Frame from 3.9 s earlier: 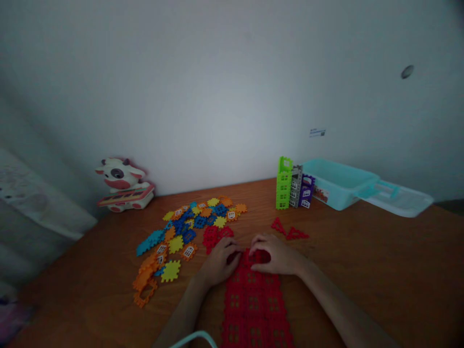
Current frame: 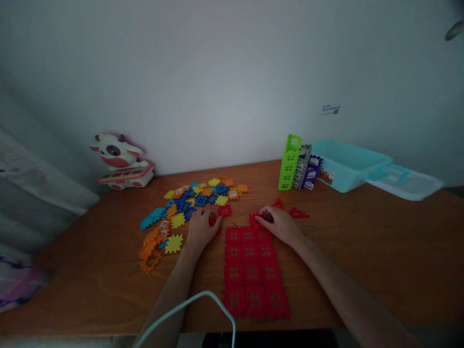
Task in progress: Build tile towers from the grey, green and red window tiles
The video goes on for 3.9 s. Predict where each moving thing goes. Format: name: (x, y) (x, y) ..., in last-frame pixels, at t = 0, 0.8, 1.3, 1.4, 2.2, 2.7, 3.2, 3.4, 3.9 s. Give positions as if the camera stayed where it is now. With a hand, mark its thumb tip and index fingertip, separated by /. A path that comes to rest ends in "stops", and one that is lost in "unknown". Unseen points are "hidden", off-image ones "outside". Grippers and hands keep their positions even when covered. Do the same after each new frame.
red square window tile: (213, 219) (228, 225) (226, 225) (227, 226) (232, 224) stops
left hand: (220, 216)/(214, 216) (238, 226)/(235, 220) (232, 232)/(231, 220) (233, 230)/(234, 222) (236, 228)/(237, 222) (224, 217)/(219, 209) (224, 216)/(217, 222) (226, 216)/(219, 222) (224, 213)/(221, 218)

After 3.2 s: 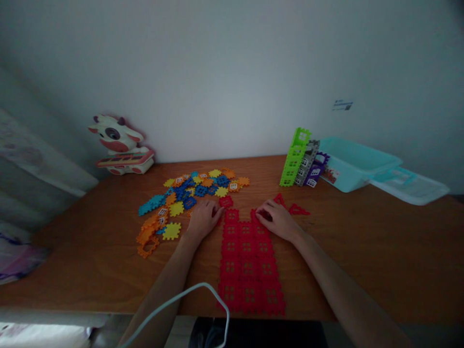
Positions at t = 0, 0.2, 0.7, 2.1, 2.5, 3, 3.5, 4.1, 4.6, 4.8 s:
red square window tile: (215, 213) (216, 213) (218, 208) (243, 213) (242, 216) (242, 217) (241, 217) (240, 220) stops
left hand: (223, 207)/(216, 213) (225, 208)/(218, 213) (224, 205)/(220, 210) (240, 215)/(242, 210) (240, 216)/(244, 214) (240, 220)/(245, 214) (237, 217)/(240, 213) (228, 209)/(230, 205) (228, 210)/(227, 206) (227, 208)/(226, 206)
right hand: (258, 215)/(257, 215) (258, 217)/(256, 218) (257, 216)/(256, 217) (249, 215)/(247, 209) (247, 214)/(247, 212) (246, 216)/(249, 216) (249, 214)/(247, 213) (249, 215)/(247, 214) (246, 221)/(245, 217) (246, 222)/(245, 218)

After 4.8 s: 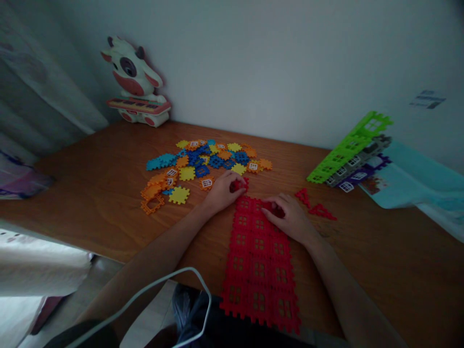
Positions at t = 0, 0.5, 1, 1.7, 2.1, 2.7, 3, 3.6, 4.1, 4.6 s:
red square window tile: (242, 183) (258, 194) (269, 192) (264, 190) (260, 191) stops
red triangular tile: (303, 196) (303, 196) (303, 196) (303, 196) (303, 196) (303, 196) (303, 196) (304, 195) (289, 196) (281, 192)
left hand: (245, 188)/(244, 186) (255, 197)/(258, 188) (256, 202)/(258, 191) (253, 200)/(263, 189) (256, 203)/(258, 194) (256, 204)/(259, 198) stops
right hand: (264, 209)/(262, 204) (266, 207)/(268, 187) (276, 200)/(273, 191) (272, 206)/(267, 187) (264, 205)/(261, 194) (264, 206)/(262, 199) (264, 205)/(262, 202) (294, 194)/(299, 189) (280, 198)/(285, 189) (283, 195)/(284, 186)

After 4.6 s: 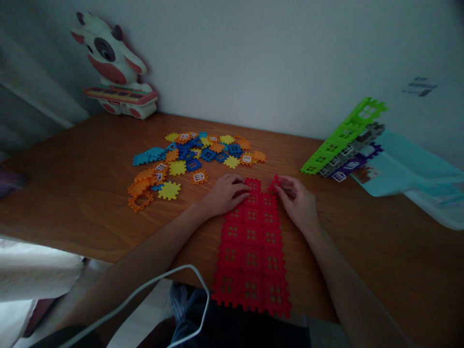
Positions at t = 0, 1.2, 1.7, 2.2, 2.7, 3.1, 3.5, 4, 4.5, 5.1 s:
red triangular tile: (275, 184) (272, 183) (266, 186) stops
red triangular tile: (314, 202) (314, 202) (314, 202) (314, 202) (314, 202) (314, 202) (314, 202) (314, 202) (314, 202) (296, 190)
right hand: (276, 187)/(278, 178) (275, 188)/(273, 183) (269, 188)/(270, 186) (269, 192)/(261, 187) (267, 194)/(262, 185) (268, 195)/(258, 190) (268, 194)/(259, 191) (263, 197)/(255, 191) (263, 200)/(252, 193) (285, 191)/(293, 186)

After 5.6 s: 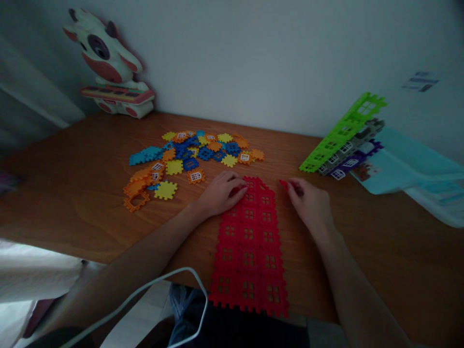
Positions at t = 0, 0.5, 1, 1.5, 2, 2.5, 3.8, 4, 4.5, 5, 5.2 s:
red window tile panel: (249, 241) (249, 241) (249, 241) (249, 241) (249, 241) (249, 241) (249, 241) (249, 241) (254, 234) (278, 226) (283, 222)
red triangular tile: (286, 185) (258, 182) (233, 175) (231, 170) (229, 172) (231, 171) (239, 182) (239, 182) hidden hidden hidden
left hand: (245, 190)/(246, 187) (255, 205)/(258, 180) (240, 174)/(243, 175) (231, 167)/(225, 164) (228, 167)/(225, 153) (228, 168)/(223, 155) (243, 190)/(244, 191) (243, 190)/(245, 190) (237, 185)/(235, 185) (244, 206)/(248, 196) (244, 199)/(249, 196)
right hand: (287, 184)/(285, 181) (265, 185)/(264, 180) (258, 191)/(255, 184) (279, 180)/(278, 176) (280, 180)/(279, 178) (278, 181)/(276, 179) (266, 190)/(263, 189) (266, 191)/(262, 189) (266, 203)/(268, 192) (278, 194)/(276, 192) (276, 193)/(271, 192)

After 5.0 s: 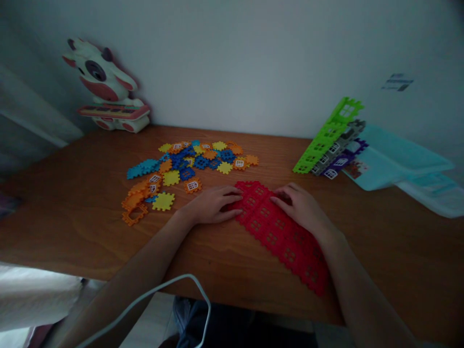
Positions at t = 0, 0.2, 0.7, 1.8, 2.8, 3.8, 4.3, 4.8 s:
red window tile panel: (276, 229) (280, 225) (271, 219) (264, 207) (265, 202) (264, 192) (266, 189) (266, 189)
left hand: (240, 212)/(244, 201) (240, 205)/(245, 201) (243, 211)/(252, 194) (244, 224)/(248, 208) (233, 205)/(239, 203) (234, 202)/(233, 201) (235, 198)/(231, 197) (238, 196)/(227, 196)
right hand: (273, 197)/(272, 196) (271, 196)/(267, 195) (264, 201)/(258, 196) (263, 228)/(259, 205) (264, 220)/(259, 206) (290, 208)/(292, 209) (291, 205)/(293, 206) (289, 203)/(295, 208)

